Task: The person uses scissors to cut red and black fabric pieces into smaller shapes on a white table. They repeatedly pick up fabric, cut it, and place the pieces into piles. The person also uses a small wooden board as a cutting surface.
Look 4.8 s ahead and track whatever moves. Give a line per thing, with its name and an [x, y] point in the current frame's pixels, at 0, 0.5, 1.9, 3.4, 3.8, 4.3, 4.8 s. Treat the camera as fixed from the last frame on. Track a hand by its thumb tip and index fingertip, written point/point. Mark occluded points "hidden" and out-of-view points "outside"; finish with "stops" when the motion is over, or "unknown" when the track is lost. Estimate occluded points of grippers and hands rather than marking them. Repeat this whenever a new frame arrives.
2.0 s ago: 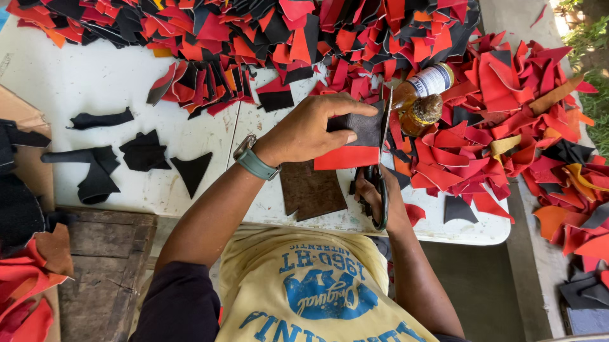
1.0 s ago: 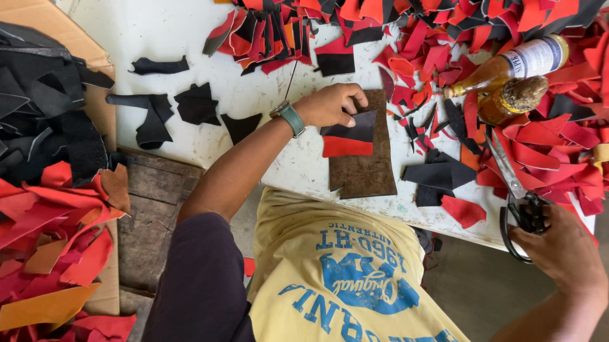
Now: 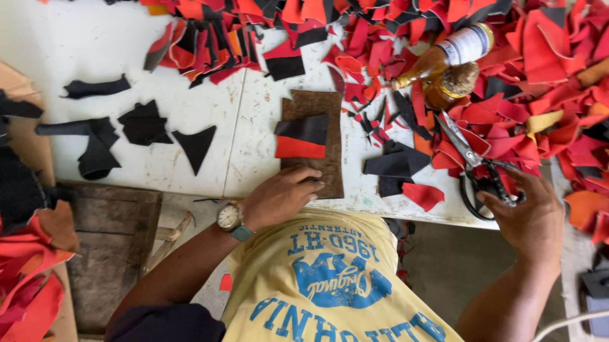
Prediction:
small angular black fabric scrap: [387, 165] [387, 165] [367, 130] [409, 133] stops
small rounded red-orange fabric scrap: [350, 66] [350, 66] [350, 66] hidden hidden [378, 92] [382, 90]
left hand: [314, 199]/[321, 186] [316, 198]/[323, 184] [317, 180]/[313, 154] [349, 97]/[350, 77] [362, 62]/[362, 53] [374, 97]/[375, 82] [372, 89]/[371, 75]
right hand: [487, 197]/[513, 178] [456, 197]/[457, 189] [388, 140]/[389, 137] [410, 183]/[413, 183] [406, 200]/[414, 200] [506, 161]/[511, 137] [557, 134]/[566, 134]

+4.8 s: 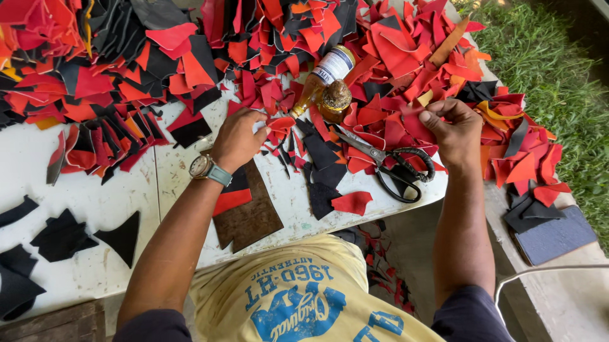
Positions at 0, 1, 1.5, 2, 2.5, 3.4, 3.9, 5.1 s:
narrow curved black fabric strip: [17, 211] [17, 211] [17, 211] [17, 211] [17, 211] [17, 211] [17, 211] [5, 217]
L-shaped black fabric scrap: [13, 277] [13, 277] [13, 277] [13, 277] [13, 277] [13, 277] [12, 262] outside
crimson fabric scrap: [419, 125] [273, 144] [292, 156] [396, 105] hidden hidden hidden hidden
left hand: [268, 129]/[263, 116] [257, 164]/[251, 159] [292, 167]/[289, 172] [303, 214]/[303, 197] [216, 249]/[203, 233] [209, 242]/[187, 220] [68, 263]/[36, 266] outside
right hand: [423, 115]/[429, 112] [287, 155]/[293, 147] [299, 169]/[301, 147] [412, 117]/[402, 114] unknown

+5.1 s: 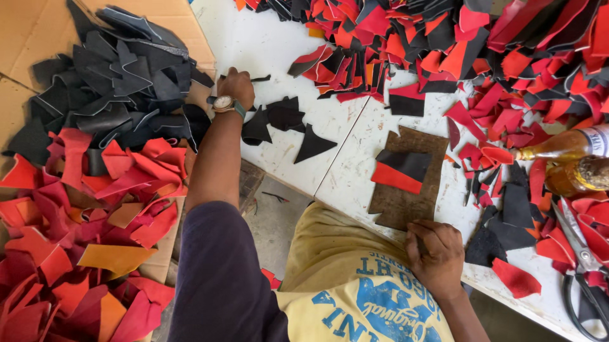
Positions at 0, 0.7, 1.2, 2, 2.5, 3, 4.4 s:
narrow curved black fabric strip: [251, 79] [298, 107] [448, 174] [443, 170] [435, 170] [437, 165] [449, 172]
left hand: [249, 80]/[249, 75] [298, 117]/[302, 94] [440, 177]/[451, 144] [415, 204]/[420, 186] [415, 203]/[420, 183] [418, 208]/[422, 187] [384, 181]/[390, 157]
right hand: [411, 234]/[412, 227] [418, 231]/[420, 223] [458, 189]/[466, 181] [444, 183]/[452, 176] [442, 183]/[453, 177] [439, 184]/[444, 173] [444, 193]/[458, 179]

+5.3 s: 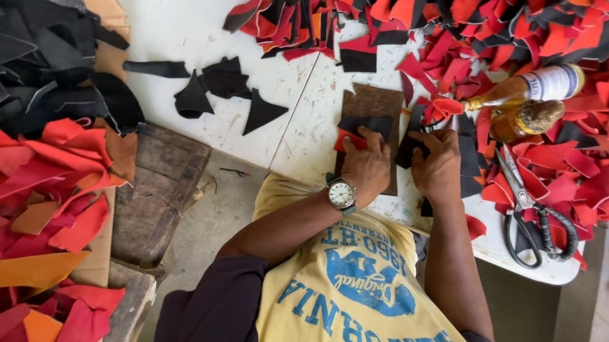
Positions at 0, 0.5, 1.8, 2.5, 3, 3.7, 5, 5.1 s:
narrow curved black fabric strip: [411, 136] [412, 128] [595, 197] [477, 138] [451, 158] [402, 134] [429, 142] [429, 142]
left hand: [380, 162]/[379, 141] [373, 161]/[376, 130] [372, 152]/[382, 131] [359, 148]/[379, 129] [357, 153]/[381, 128] stops
right hand: [417, 151]/[412, 132] [412, 157]/[392, 132] [604, 200]/outside [480, 153]/[492, 141] [456, 157]/[457, 148] [407, 141]/[419, 135] [487, 34]/[488, 34] [503, 33]/[514, 34]

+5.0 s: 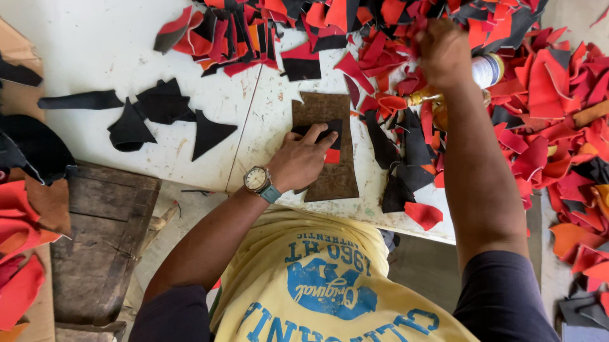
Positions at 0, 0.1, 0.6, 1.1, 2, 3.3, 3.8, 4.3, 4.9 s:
long tapered red fabric strip: hidden hidden hidden hidden hidden [416, 46] [386, 76] [434, 29] [446, 55]
pointed red fabric scrap: hidden hidden hidden hidden [460, 44] [336, 112] stops
left hand: [316, 161]/[331, 134] [317, 161]/[330, 134] [318, 162]/[330, 136] [317, 163]/[329, 138] [320, 162]/[331, 136] [321, 161]/[334, 136] [340, 160]/[340, 141] [334, 161]/[336, 140] [320, 163]/[333, 137]
right hand: [415, 35]/[416, 34] [429, 33]/[438, 33] [421, 67]/[422, 41] [380, 83]/[396, 74] [451, 46]/[460, 24] [449, 46]/[441, 28] [398, 80]/[398, 63] [431, 53]/[439, 50] [449, 66]/[454, 54]

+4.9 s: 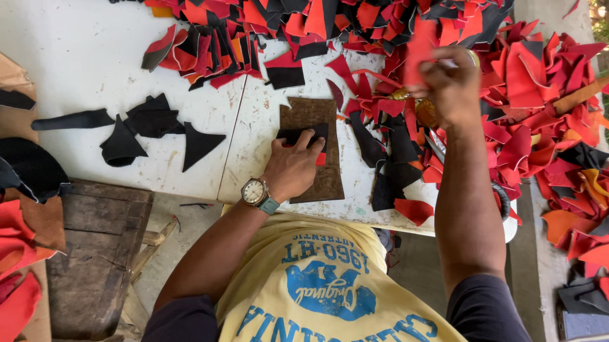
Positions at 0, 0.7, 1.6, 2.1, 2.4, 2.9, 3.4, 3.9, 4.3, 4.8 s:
long tapered red fabric strip: [419, 53] [361, 76] [316, 103] [336, 144] [334, 144] [334, 147] [332, 149] stops
left hand: [308, 166]/[319, 140] [308, 167]/[318, 140] [308, 168]/[318, 143] [308, 169]/[316, 146] [309, 168]/[317, 140] [312, 159]/[320, 134] stops
right hand: [423, 63]/[426, 52] [383, 59]/[380, 53] [311, 102]/[338, 90] [348, 135]/[348, 129] [342, 139]/[345, 129] [341, 145]/[344, 135] [341, 145]/[345, 140] stops

